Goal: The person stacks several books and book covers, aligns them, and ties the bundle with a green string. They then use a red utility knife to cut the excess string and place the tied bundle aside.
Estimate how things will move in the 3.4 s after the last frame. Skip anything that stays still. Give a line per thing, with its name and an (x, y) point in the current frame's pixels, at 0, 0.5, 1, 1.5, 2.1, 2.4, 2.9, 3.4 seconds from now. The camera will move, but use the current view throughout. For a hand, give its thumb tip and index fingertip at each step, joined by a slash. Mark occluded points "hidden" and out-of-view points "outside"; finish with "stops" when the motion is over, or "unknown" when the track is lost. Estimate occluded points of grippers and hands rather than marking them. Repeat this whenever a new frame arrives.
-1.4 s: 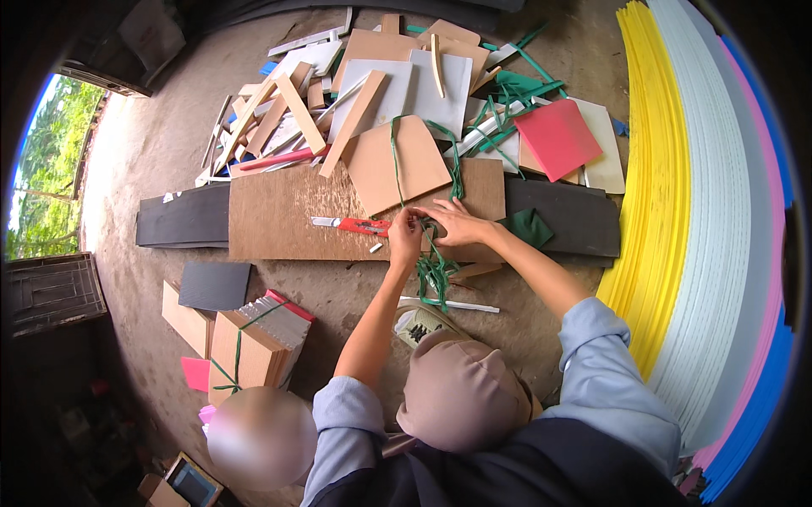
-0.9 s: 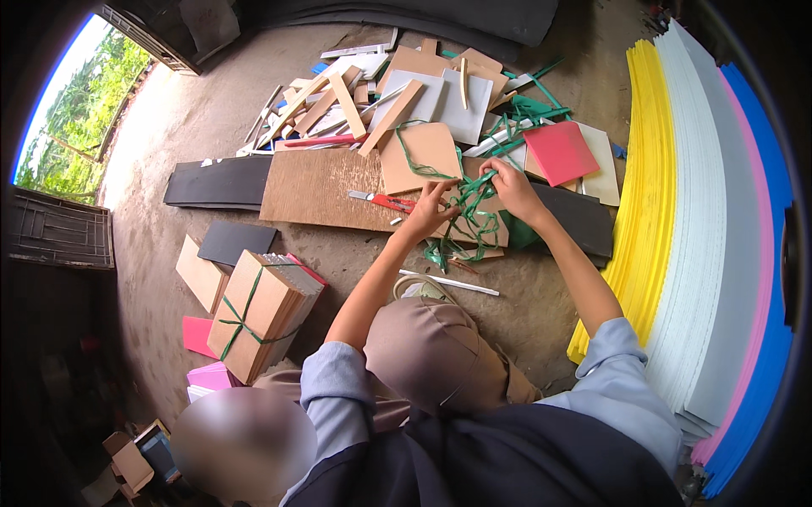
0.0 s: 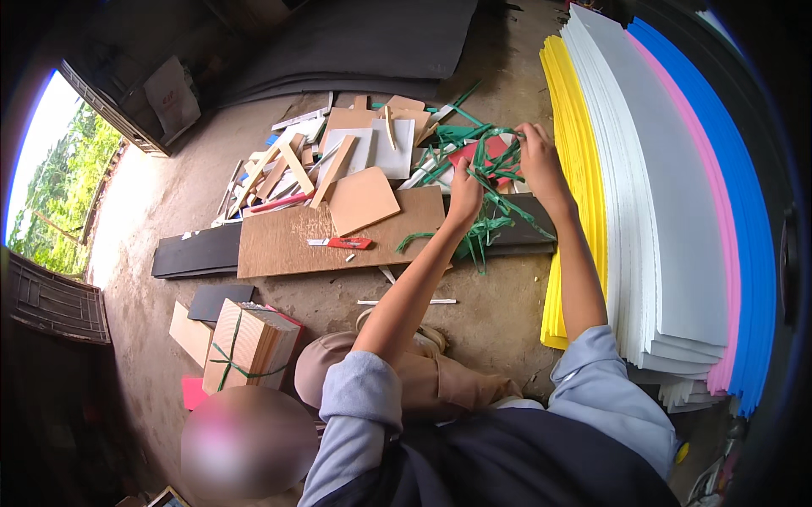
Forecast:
tangle of green string: (490, 188) (470, 268) stops
tied bundle of tan book covers: (247, 347) (247, 347) (247, 347) (246, 354) (251, 359) (247, 363) (192, 352) (128, 271)
left hand: (477, 161)/(477, 162) (437, 252)/(438, 227) (196, 310)/(195, 304) (235, 376)/(221, 371) (231, 367)/(227, 371) (224, 373)/(217, 382) (181, 370)/(166, 370) (93, 342)/(114, 358)
right hand: (522, 132)/(519, 126) (491, 216)/(487, 207) (218, 294)/(215, 293) (247, 338)/(233, 331) (242, 364)/(230, 352) (234, 366)/(231, 358) (180, 355)/(179, 344) (81, 267)/(86, 255)

